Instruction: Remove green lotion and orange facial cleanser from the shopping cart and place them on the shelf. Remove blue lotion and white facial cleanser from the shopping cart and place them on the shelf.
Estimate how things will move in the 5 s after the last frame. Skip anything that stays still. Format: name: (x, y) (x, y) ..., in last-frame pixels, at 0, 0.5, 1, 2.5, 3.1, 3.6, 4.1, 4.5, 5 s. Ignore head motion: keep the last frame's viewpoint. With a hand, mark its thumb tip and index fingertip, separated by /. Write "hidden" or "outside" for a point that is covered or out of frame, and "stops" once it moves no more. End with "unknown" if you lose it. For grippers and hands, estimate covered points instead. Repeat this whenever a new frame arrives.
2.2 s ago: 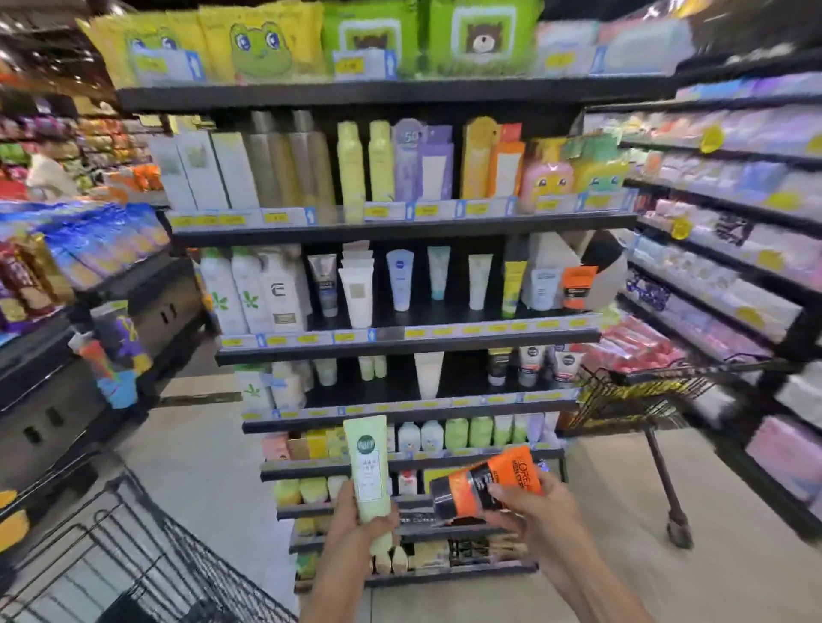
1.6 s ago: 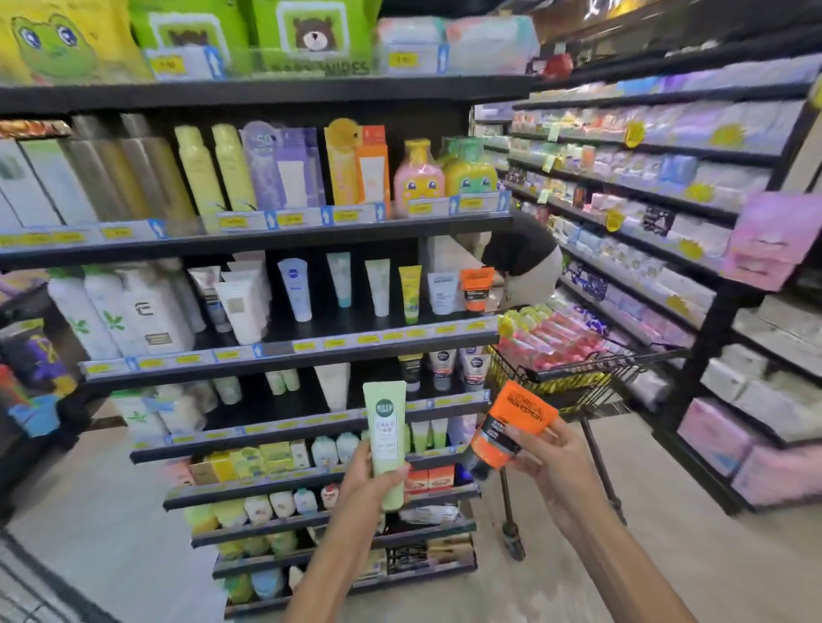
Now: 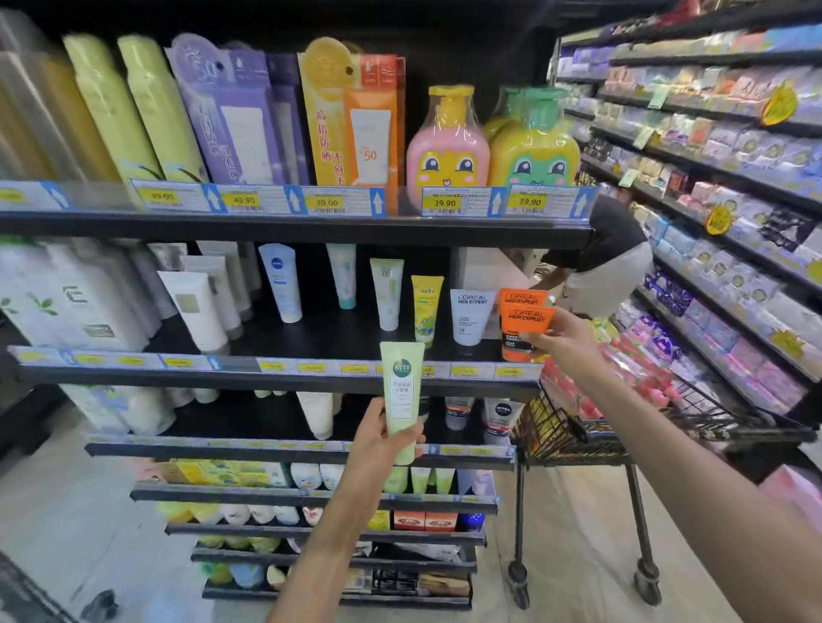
light green lotion tube: (402, 396) (390, 400) (334, 427) (188, 468) (194, 419) (240, 387) (249, 377) (245, 381) (228, 400)
left hand: (423, 425)/(409, 400) (410, 430)/(399, 406) (364, 471)/(343, 441) (208, 492)/(196, 473) (215, 441)/(201, 425) (255, 413)/(238, 393) (262, 403)/(246, 387) (254, 410)/(236, 394) (136, 498)/(119, 478)
right hand: (523, 334)/(523, 316) (524, 334)/(529, 316) (534, 336)/(562, 303) (256, 471)/(264, 442) (260, 453)/(264, 429) (260, 451)/(265, 429) (260, 452)/(265, 430) (261, 454)/(266, 433) (177, 511)/(189, 469)

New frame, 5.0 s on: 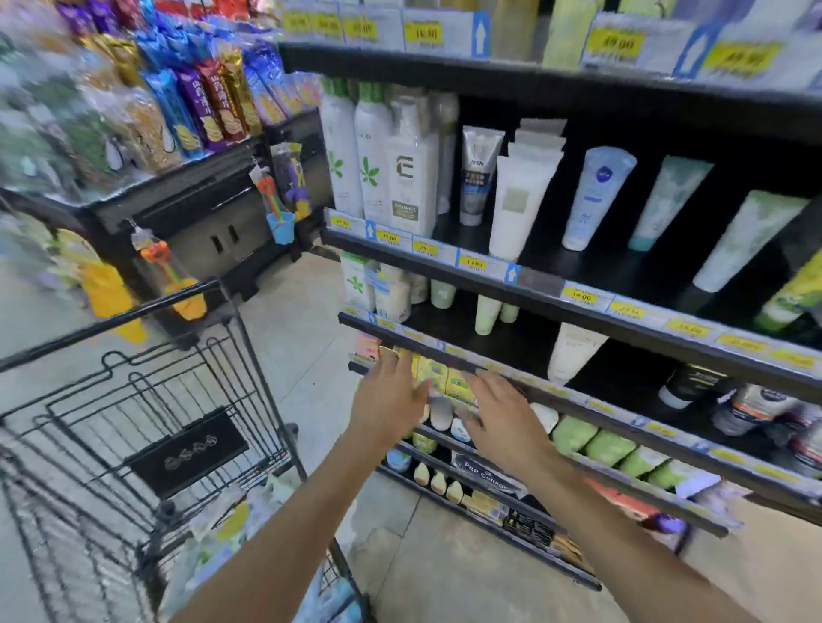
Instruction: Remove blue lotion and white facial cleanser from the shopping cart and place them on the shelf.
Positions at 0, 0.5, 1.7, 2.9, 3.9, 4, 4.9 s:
blue Nivea lotion tube: hidden hidden outside (126, 523) (372, 538) (403, 548) (591, 272)
white L'Oreal facial cleanser tube: hidden hidden (256, 576) (231, 474) outside outside (712, 456)
left hand: (426, 378)/(405, 352) (237, 550)/(209, 530) (239, 598)/(224, 599) (143, 565)/(120, 559) (391, 608)/(380, 531) outside/(404, 534) (613, 325)/(589, 274)
right hand: (460, 405)/(467, 369) (317, 504)/(322, 463) (281, 565)/(273, 551) (242, 485)/(259, 477) outside/(475, 591) outside/(511, 618) (651, 475)/(670, 436)

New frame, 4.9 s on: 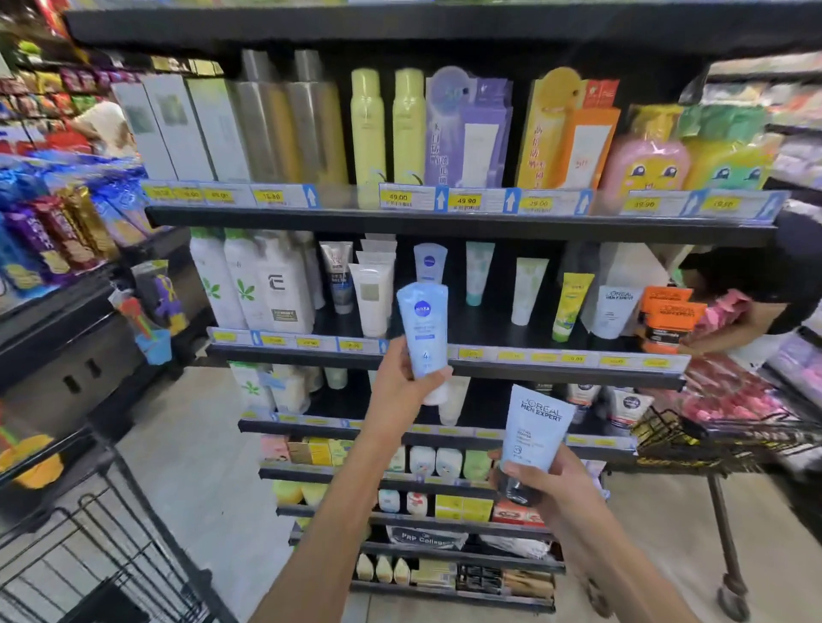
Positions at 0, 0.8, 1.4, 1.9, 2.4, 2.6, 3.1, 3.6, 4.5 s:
blue Nivea lotion tube: (425, 337) (431, 292) stops
white L'Oreal facial cleanser tube: (530, 441) (554, 407) (560, 407) (596, 409) (648, 328) (635, 313) (626, 316) (622, 324) (634, 317)
left hand: (448, 371)/(425, 338) (445, 322)/(422, 303) (442, 317)/(418, 298) (453, 321)/(429, 315) (535, 365)/(519, 345) (531, 366)/(517, 353) (530, 364)/(516, 353) (531, 363)/(516, 353) (530, 362)/(517, 339)
right hand: (498, 470)/(509, 437) (527, 427)/(535, 401) (535, 422)/(543, 398) (582, 410)/(582, 391) (637, 340)/(655, 308) (638, 317)/(645, 299) (632, 322)/(633, 302) (634, 317)/(633, 300) (657, 302)/(651, 285)

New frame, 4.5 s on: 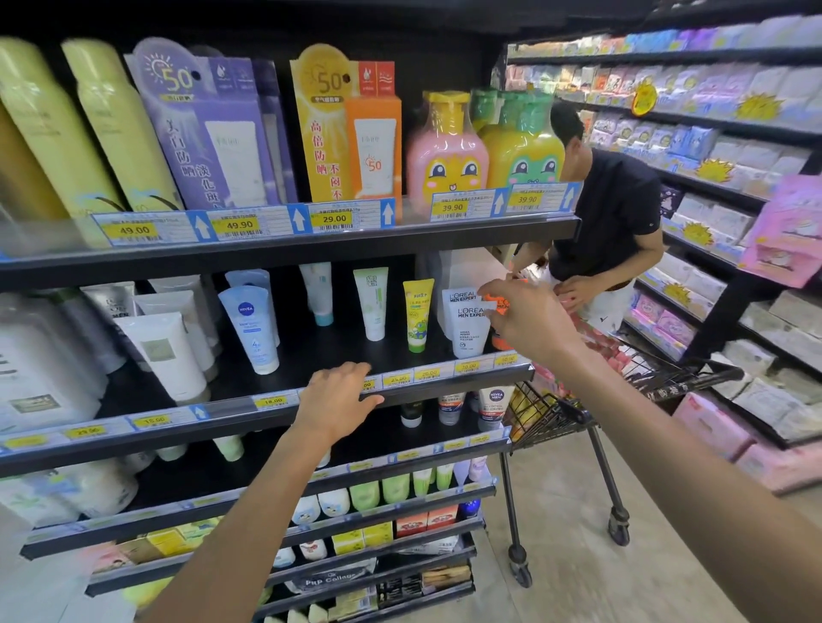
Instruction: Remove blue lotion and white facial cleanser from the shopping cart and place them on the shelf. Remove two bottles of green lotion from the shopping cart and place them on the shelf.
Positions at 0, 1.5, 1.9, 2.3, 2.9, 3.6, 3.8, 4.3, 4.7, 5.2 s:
left hand: (381, 393)/(367, 366) outside outside outside outside outside outside outside outside outside
right hand: (488, 310)/(482, 292) outside outside outside outside outside outside outside outside outside

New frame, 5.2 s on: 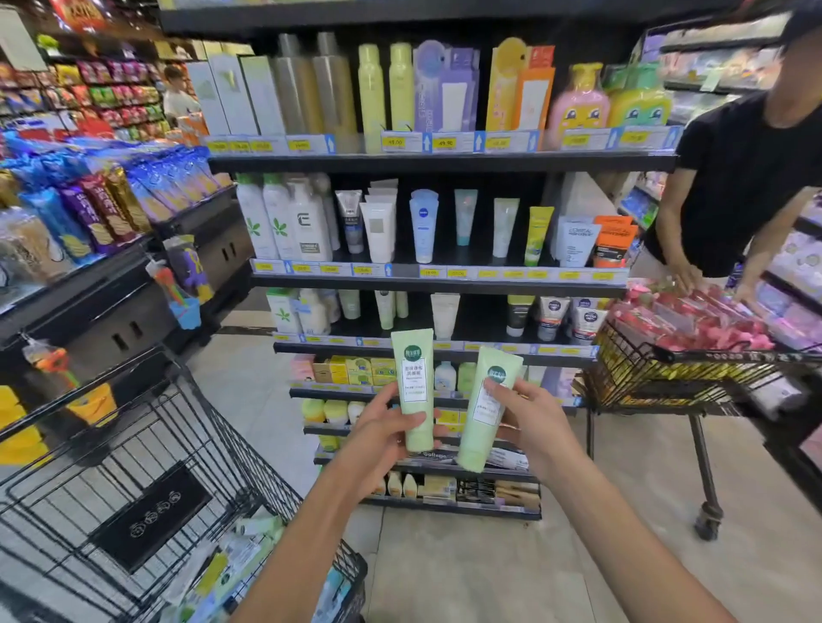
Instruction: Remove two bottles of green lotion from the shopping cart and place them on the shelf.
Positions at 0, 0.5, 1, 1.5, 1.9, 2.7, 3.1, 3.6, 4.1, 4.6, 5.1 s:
light green lotion tube: (415, 388) (372, 341) (359, 322) (373, 309) (381, 315) stops
light green lotion tube: (488, 409) (431, 347) (417, 317) (438, 325) (452, 335) (432, 326) (407, 310) (401, 313) (405, 306) (404, 305) (398, 305)
left hand: (427, 419)/(418, 385) (381, 364)/(376, 342) (369, 342)/(363, 321) (377, 325)/(373, 307) (384, 331)/(380, 314) (379, 333)/(369, 323) (372, 347)/(369, 340) (373, 345)/(369, 341) (374, 346)/(370, 342) (373, 346)/(369, 341) (369, 346)/(362, 328)
right hand: (484, 383)/(483, 381) (430, 334)/(432, 332) (418, 312)/(420, 308) (440, 324)/(441, 321) (454, 332)/(457, 331) (435, 325)/(435, 317) (410, 312)/(411, 306) (400, 309)/(402, 303) (408, 305)/(410, 296) (410, 308)/(410, 297) (399, 319)/(410, 304)

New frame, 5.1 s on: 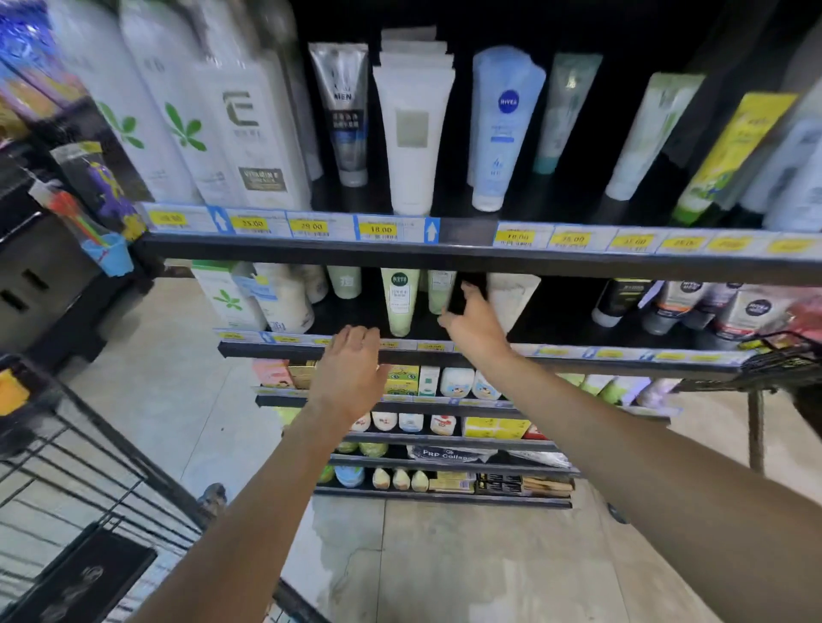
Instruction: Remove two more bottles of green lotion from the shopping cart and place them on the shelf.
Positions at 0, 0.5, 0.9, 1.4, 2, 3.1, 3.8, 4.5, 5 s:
light green lotion tube: hidden hidden hidden outside outside outside outside outside (495, 497)
light green lotion tube: hidden hidden hidden outside (176, 613) (166, 611) (251, 602) outside (686, 518)
left hand: (389, 363)/(372, 328) (275, 472)/(241, 441) outside outside outside outside outside outside/(516, 554) (534, 505)/(503, 454)
right hand: (442, 318)/(456, 286) (355, 451)/(360, 381) outside/(249, 622) outside outside/(213, 611) outside/(193, 584) outside/(266, 573) outside/(685, 594) (650, 529)/(649, 485)

